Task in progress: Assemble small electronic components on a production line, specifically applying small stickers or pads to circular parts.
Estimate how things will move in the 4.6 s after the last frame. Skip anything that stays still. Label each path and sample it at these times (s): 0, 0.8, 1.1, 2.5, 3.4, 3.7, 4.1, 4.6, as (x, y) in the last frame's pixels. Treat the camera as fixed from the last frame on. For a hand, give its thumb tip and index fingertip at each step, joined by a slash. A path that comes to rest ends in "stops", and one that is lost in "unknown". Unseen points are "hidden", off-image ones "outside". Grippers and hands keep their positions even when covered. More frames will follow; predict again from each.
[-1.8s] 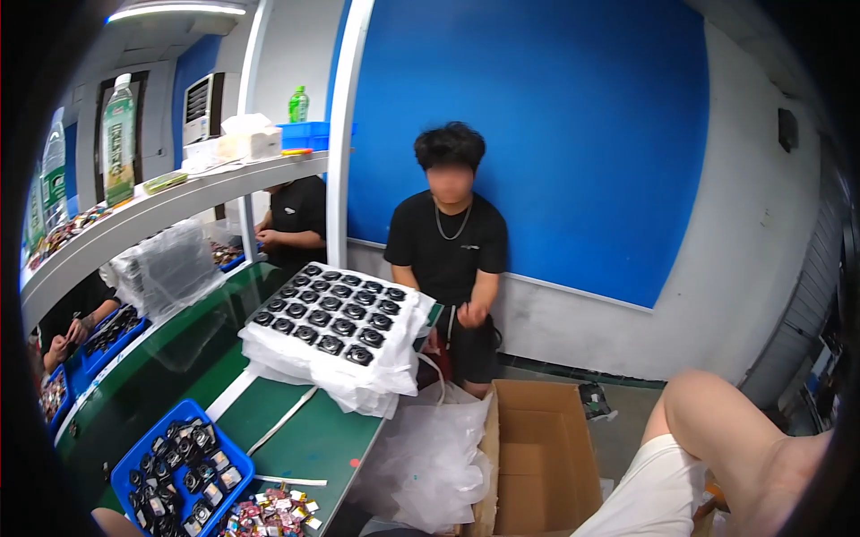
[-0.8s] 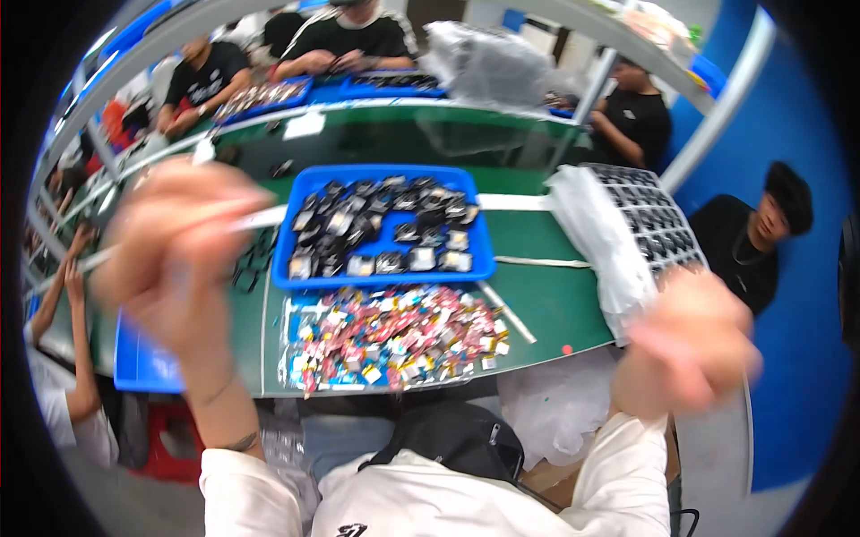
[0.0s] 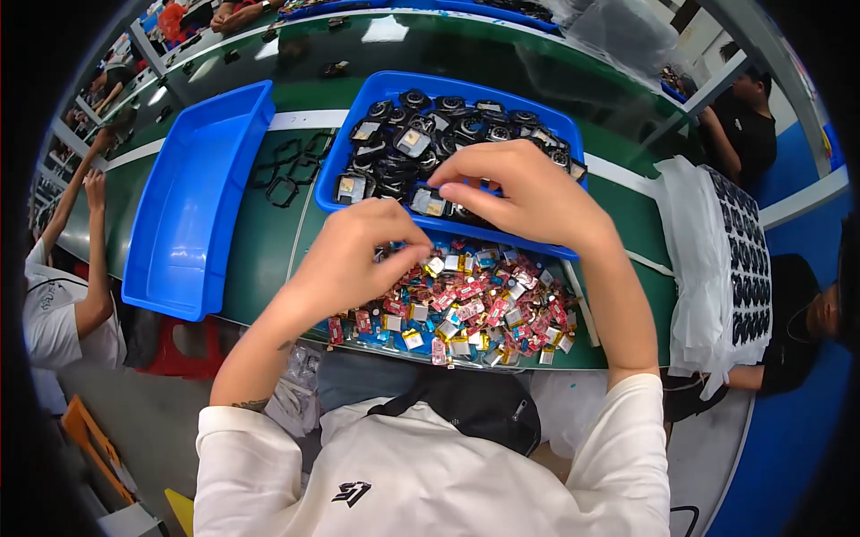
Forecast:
red circuit board with wired battery: hidden (567, 101) (520, 109) (542, 125) (441, 59) (444, 78) (446, 108) (445, 104)
left hand: (421, 254)/(421, 245) (527, 146)/(564, 117) (495, 120)/(506, 95) (551, 132)/(548, 135) (496, 76)/(490, 84) (478, 90)/(475, 92) (475, 112)/(471, 108) (474, 110)/(468, 106)
right hand: (450, 195)/(443, 183) (579, 98)/(551, 94) (548, 125)/(546, 111) (589, 125)/(581, 134) (464, 167)/(453, 136) (486, 120)/(476, 96) (482, 136)/(472, 98) (486, 128)/(475, 94)

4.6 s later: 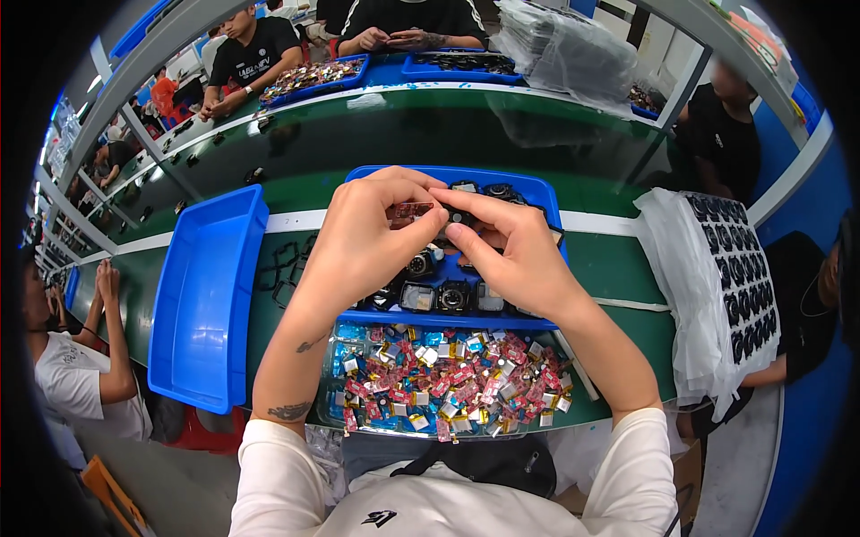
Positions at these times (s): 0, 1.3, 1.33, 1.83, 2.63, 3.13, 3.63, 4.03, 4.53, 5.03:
red circuit board with wired battery: (410, 211) (464, 188) (464, 187) (464, 192) (274, 182) stops
black plastic watch housing: (457, 219) (480, 198) (479, 196) (476, 196) (274, 183) stops
red circuit board with wired battery: hidden hidden hidden hidden hidden (445, 348) (513, 237) (498, 241) (486, 210) (462, 221)
left hand: (438, 212)/(433, 205) (455, 194)/(455, 198) (456, 194)/(455, 198) (463, 203)/(453, 202) (369, 149)/(356, 148) (440, 356)/(433, 343) (462, 234)/(449, 234) (463, 224)/(463, 204) (462, 235)/(457, 227) (460, 234)/(449, 219)
right hand: (452, 227)/(438, 193) (484, 192)/(473, 166) (483, 192)/(472, 166) (478, 196)/(469, 175) (568, 161)/(567, 145) (510, 199)/(512, 196) (526, 225)/(492, 202) (502, 263)/(509, 243) (497, 220)/(511, 214) (497, 206)/(487, 200)

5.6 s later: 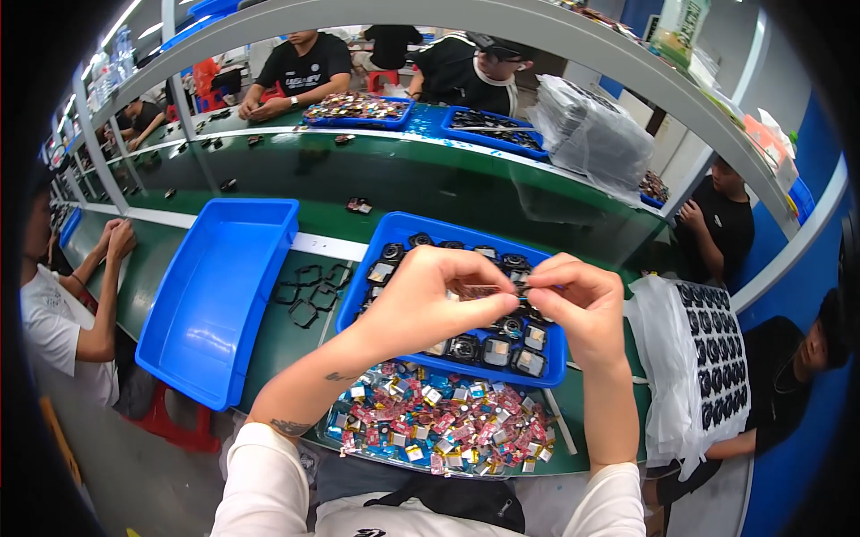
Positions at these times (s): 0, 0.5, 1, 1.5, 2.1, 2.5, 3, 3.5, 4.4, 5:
red circuit board with wired battery: (486, 287) (468, 277) (480, 281) (471, 266) (452, 243) (459, 265) (458, 266) (477, 267) (516, 278) (518, 272)
black plastic watch housing: (490, 315) (490, 315) (490, 315) (490, 315) (498, 278) (501, 272) (497, 284) (513, 279) (531, 278) (530, 279)
left hand: (512, 298)/(508, 293) (505, 290)/(502, 291) (511, 294)/(503, 297) (500, 277)/(493, 285) (486, 255)/(485, 254) (491, 268)/(488, 266) (489, 269)/(487, 264) (493, 268)/(493, 260) (508, 288)/(504, 289) (507, 276)/(502, 264)
right hand: (532, 298)/(532, 279) (540, 281)/(535, 262) (539, 284)/(546, 265) (523, 272)/(522, 266) (502, 279)/(498, 271) (499, 281)/(492, 255) (498, 284)/(489, 258) (526, 269)/(513, 253) (532, 276)/(530, 256) (523, 281)/(527, 257)

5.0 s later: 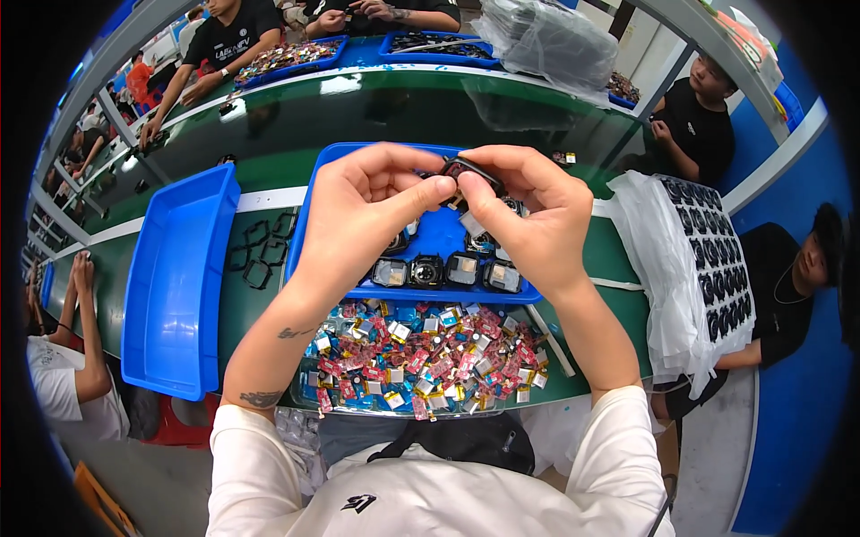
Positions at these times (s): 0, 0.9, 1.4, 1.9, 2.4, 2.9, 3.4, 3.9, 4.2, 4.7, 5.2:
red circuit board with wired battery: (458, 170) hidden hidden hidden (317, 140) stops
black plastic watch housing: (473, 176) hidden hidden hidden (317, 141) stops
red circuit board with wired battery: hidden hidden hidden (411, 337) (496, 194) (455, 228) (448, 210) (416, 218) (401, 214) (415, 220) (379, 189)
left hand: (447, 178)/(441, 166) (351, 122)/(339, 122) (400, 319)/(400, 303) (396, 338)/(401, 327) (465, 250)/(471, 230) (436, 211)/(437, 213) (441, 219)/(430, 204) (444, 237)/(440, 208) (441, 223)/(432, 213) (446, 228)/(443, 220) (420, 195)/(419, 188)
right hand: (468, 181)/(467, 152) (527, 157)/(529, 143) (500, 181)/(498, 181) (463, 242)/(459, 221) (517, 201)/(501, 158) (478, 221)/(471, 177) (470, 225)/(467, 183) (475, 207)/(469, 199) (473, 205)/(466, 195) (468, 202)/(468, 203) (435, 275)/(444, 248)

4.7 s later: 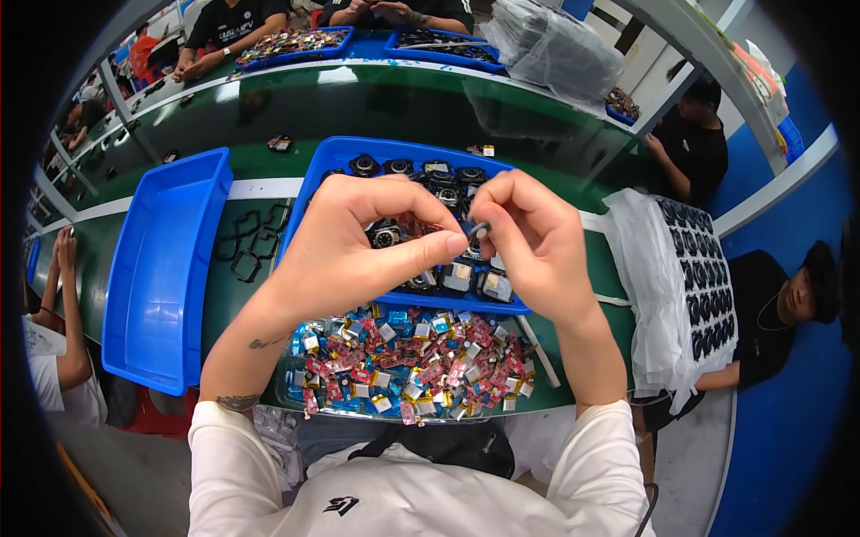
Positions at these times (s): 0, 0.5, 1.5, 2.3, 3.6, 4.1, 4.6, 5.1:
red circuit board with wired battery: (419, 228) (380, 196) (403, 215) (393, 210) (459, 190) (494, 152) (565, 179) (529, 206)
black plastic watch housing: hidden (436, 268) (452, 219) (448, 216) (471, 193) (496, 154) (564, 181) (530, 208)
left hand: (453, 240)/(449, 231) (431, 205)/(429, 197) (428, 213)/(423, 211) (423, 208)/(420, 205) (449, 197)/(437, 197) (430, 183)/(420, 175) (413, 162)/(414, 163) (433, 195)/(429, 194)
right hand: (473, 214)/(473, 214) (428, 281)/(438, 254) (437, 225)/(425, 197) (439, 217)/(426, 187) (473, 193)/(468, 170) (508, 149)/(504, 134) (569, 176)/(571, 172) (474, 348)/(477, 334)

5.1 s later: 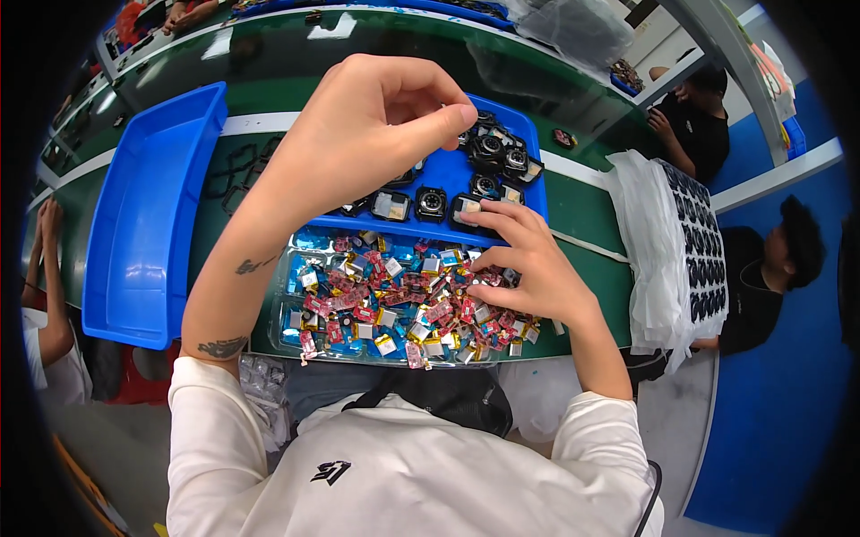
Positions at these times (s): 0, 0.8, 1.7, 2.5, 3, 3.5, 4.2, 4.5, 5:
red circuit board with wired battery: (481, 279) (499, 168) (497, 121) (428, 127) (423, 118) (425, 121) (397, 105) (405, 121) (410, 132)
black plastic watch housing: (430, 203) (430, 203) (430, 203) (430, 203) (430, 203) (430, 203) (457, 134) (473, 130) (468, 136)
left hand: (468, 115)/(460, 116) (480, 192)/(492, 143) (462, 127)/(455, 121) (470, 145)/(461, 136) (467, 132)/(458, 129) (471, 138)/(466, 132) (450, 111)/(441, 111) (447, 118)/(436, 126) (446, 124)/(433, 130)
right hand: (483, 288)/(486, 273) (540, 145)/(561, 146) (517, 138)/(523, 128) (507, 145)/(498, 123) (520, 137)/(513, 103) (485, 145)/(483, 128) (442, 160)/(471, 163) (464, 133)/(468, 107) (460, 141)/(455, 110)

